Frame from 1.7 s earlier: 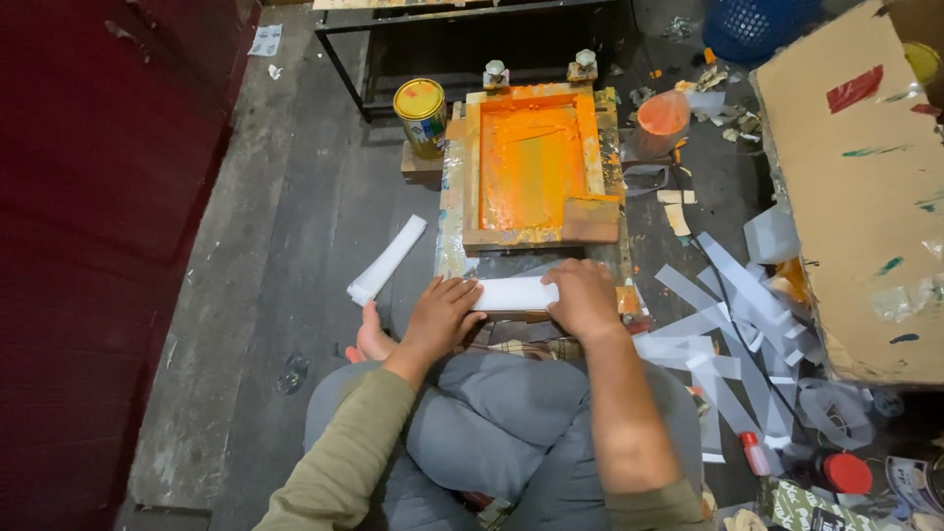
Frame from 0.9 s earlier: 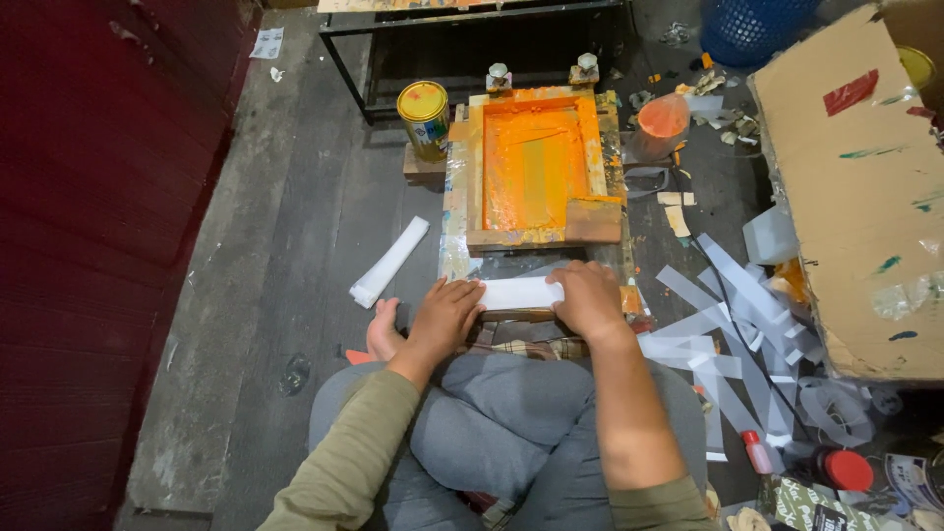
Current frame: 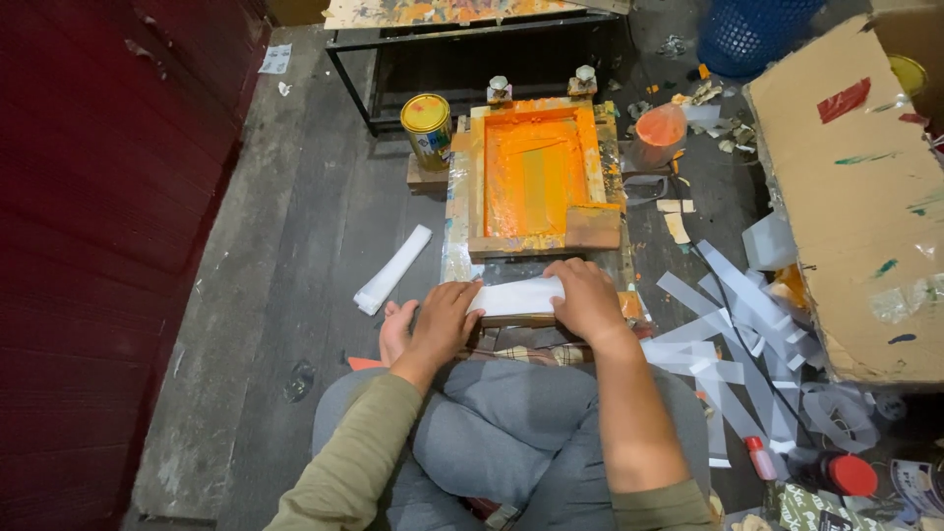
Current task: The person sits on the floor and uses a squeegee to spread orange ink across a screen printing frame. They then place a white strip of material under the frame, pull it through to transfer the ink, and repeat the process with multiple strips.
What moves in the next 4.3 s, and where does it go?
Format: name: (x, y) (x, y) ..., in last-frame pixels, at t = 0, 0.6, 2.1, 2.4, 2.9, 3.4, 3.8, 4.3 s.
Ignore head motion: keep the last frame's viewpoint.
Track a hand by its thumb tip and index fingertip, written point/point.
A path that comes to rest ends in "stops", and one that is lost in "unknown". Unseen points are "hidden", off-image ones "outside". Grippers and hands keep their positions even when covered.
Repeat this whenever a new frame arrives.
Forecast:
translucent white strip: hidden (509, 286) (504, 273) (520, 281) (520, 280) (511, 277) (493, 267) (467, 262)
left hand: (481, 310)/(480, 284) (477, 307)/(467, 274) (443, 285)/(444, 283) (457, 294)/(450, 297) (462, 299)/(453, 305) (451, 292)/(447, 292) (440, 285)/(438, 285) (412, 275)/(411, 277)
right hand: (555, 302)/(548, 277) (548, 292)/(539, 266) (495, 286)/(508, 249) (466, 297)/(468, 288) (466, 289)/(469, 282) (476, 278)/(482, 274) (503, 261)/(509, 261) (522, 256)/(525, 249)

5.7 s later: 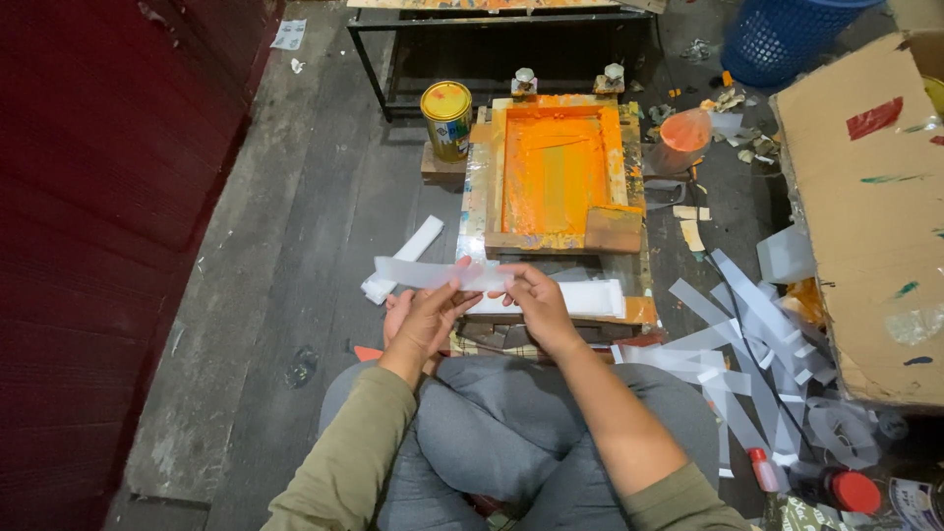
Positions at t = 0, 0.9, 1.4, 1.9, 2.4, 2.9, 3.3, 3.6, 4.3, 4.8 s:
translucent white strip: (443, 276) (441, 279) (461, 273) (488, 263) (489, 262) (490, 261) (491, 259) (492, 255) (497, 262) (504, 268)
left hand: (459, 280)/(471, 267) (471, 282)/(471, 276) (457, 277)/(459, 271) (440, 269)/(440, 269) (436, 270)/(433, 265) (428, 271)/(426, 258) (421, 276)/(427, 260) (417, 276)/(429, 262) (437, 270)/(425, 252) (443, 272)/(438, 268)
right hand: (506, 284)/(495, 268) (507, 287)/(500, 268) (530, 276)/(522, 259) (556, 266)/(551, 253) (552, 265)/(549, 253) (552, 262)/(548, 255) (558, 265)/(549, 258) (551, 259)/(550, 255) (552, 261)/(575, 240) (527, 270)/(532, 256)

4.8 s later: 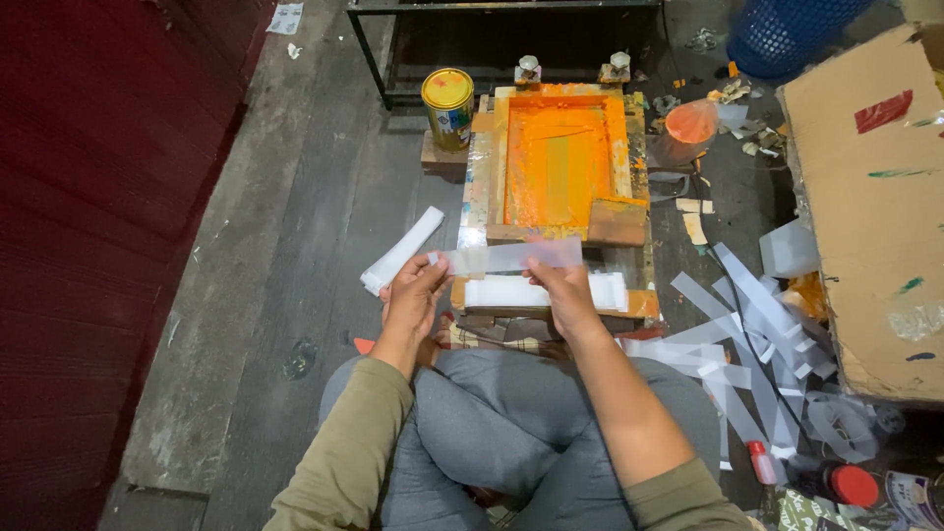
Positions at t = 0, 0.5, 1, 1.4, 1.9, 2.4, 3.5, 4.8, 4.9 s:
translucent white strip: (506, 258) (550, 280) (552, 280) (537, 273) (518, 262) (494, 255) (454, 266) (441, 272) (441, 272)
left hand: (443, 262)/(439, 258) (479, 281)/(471, 283) (487, 291)/(481, 290) (476, 278)/(472, 278) (458, 268)/(458, 267) (435, 260)/(438, 259) (451, 259)/(452, 260) (472, 273)/(464, 274) (471, 273)/(464, 274)
right hand: (530, 261)/(534, 247) (492, 285)/(489, 267) (493, 286)/(486, 279) (505, 274)/(502, 280) (523, 269)/(524, 275) (545, 254)/(542, 251) (521, 275)/(517, 258) (511, 287)/(501, 275) (512, 286)/(503, 276)

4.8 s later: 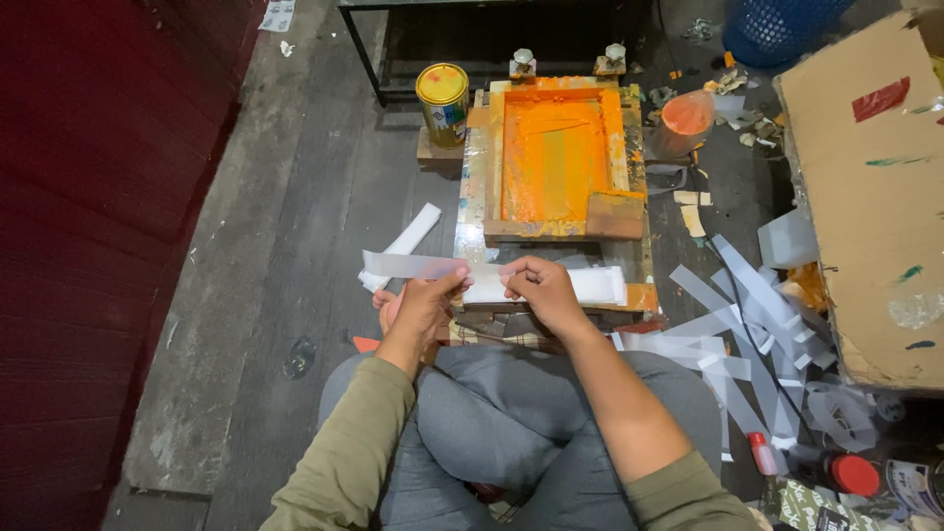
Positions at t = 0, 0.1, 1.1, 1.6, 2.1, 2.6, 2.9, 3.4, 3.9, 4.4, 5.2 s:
translucent white strip: (438, 268) (438, 269) (481, 256) (495, 246) (510, 250) (527, 258) (508, 244) (513, 260) (514, 272) (546, 240) (555, 196)
orange-inked wooden screen printing frame: (555, 158) (555, 158) (555, 158) (555, 158) (555, 158) (555, 158) (555, 158) (552, 158) (549, 157) (560, 119) (564, 101)
wooden squeegee: (615, 215) (615, 215) (615, 215) (615, 215) (615, 215) (615, 215) (615, 215) (605, 209) (604, 208) (624, 146) (637, 108)
left hand: (469, 269)/(461, 270) (468, 269)/(461, 270) (434, 253)/(430, 248) (438, 255)/(434, 250) (456, 262)/(450, 251) (508, 320)/(516, 290) (508, 306)/(512, 281) (504, 301)/(516, 281) (505, 315)/(513, 293) (540, 280)/(541, 252) (571, 256)/(558, 231)
right hand: (509, 282)/(498, 271) (509, 282)/(500, 271) (546, 258)/(542, 261) (537, 253)/(537, 252) (525, 259)/(529, 259) (537, 245)/(540, 250) (519, 226)/(516, 225) (593, 244)/(590, 180) (583, 244)/(580, 187) (603, 184)/(613, 146) (611, 147)/(627, 110)

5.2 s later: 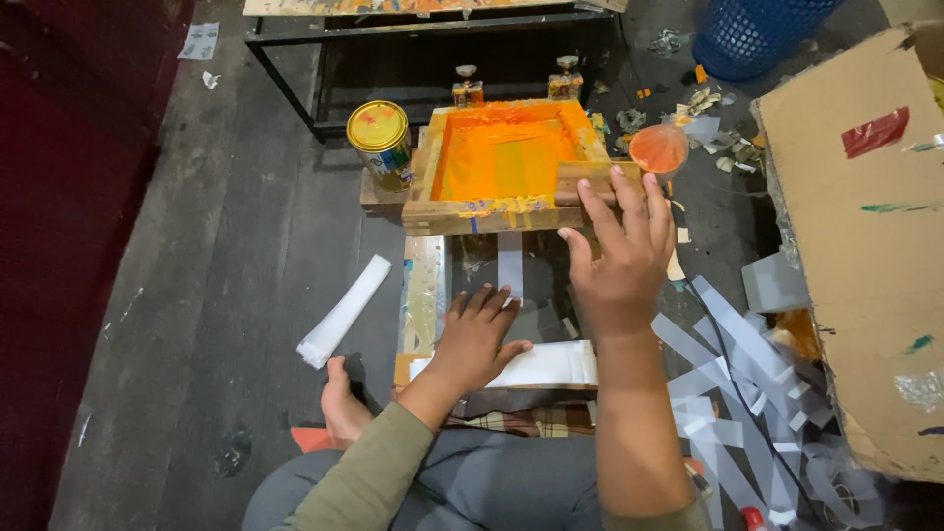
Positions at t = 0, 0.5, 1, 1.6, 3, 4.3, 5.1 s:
translucent white strip: (509, 268) (507, 273) (508, 323) hidden hidden hidden hidden
orange-inked wooden screen printing frame: (509, 165) (506, 171) (508, 214) stops
wooden squeegee: (593, 183) (591, 193) (577, 276) (573, 308) (506, 245) (512, 191) (502, 295)
left hand: (531, 343)/(516, 306) (528, 347)/(516, 309) (461, 369)/(461, 337) (453, 389)/(443, 349) (470, 362)/(453, 315) (467, 351)/(445, 304) (485, 385)/(473, 327)
right hand: (566, 226)/(581, 187) (562, 238)/(580, 196) (557, 311)/(550, 254) (575, 333)/(551, 303) (514, 253)/(507, 260) (514, 198)/(505, 188) (501, 317)/(489, 291)

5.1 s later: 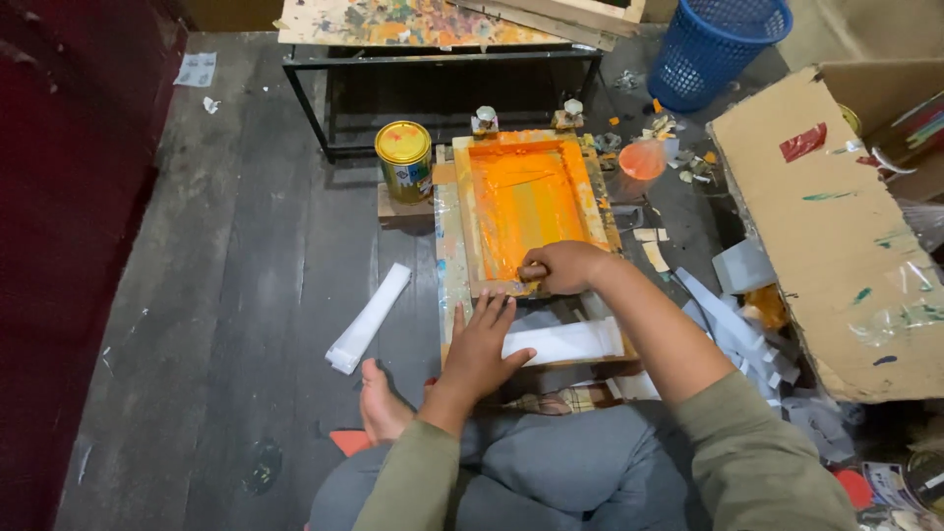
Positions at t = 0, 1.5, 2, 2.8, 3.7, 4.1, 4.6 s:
wooden squeegee: (541, 270) (533, 232) (526, 228) (528, 192) (535, 257) (526, 201) (535, 274)
left hand: (534, 349)/(515, 302) (525, 331)/(500, 289) (537, 343)/(518, 300) (520, 325)/(495, 284) (532, 345)/(515, 298) (522, 325)/(497, 287) (534, 349)/(515, 302)
right hand: (544, 287)/(526, 270) (539, 236)/(525, 235) (526, 239)/(517, 216) (537, 202)/(524, 190) (546, 259)/(525, 259) (526, 216)/(514, 191) (536, 289)/(521, 272)

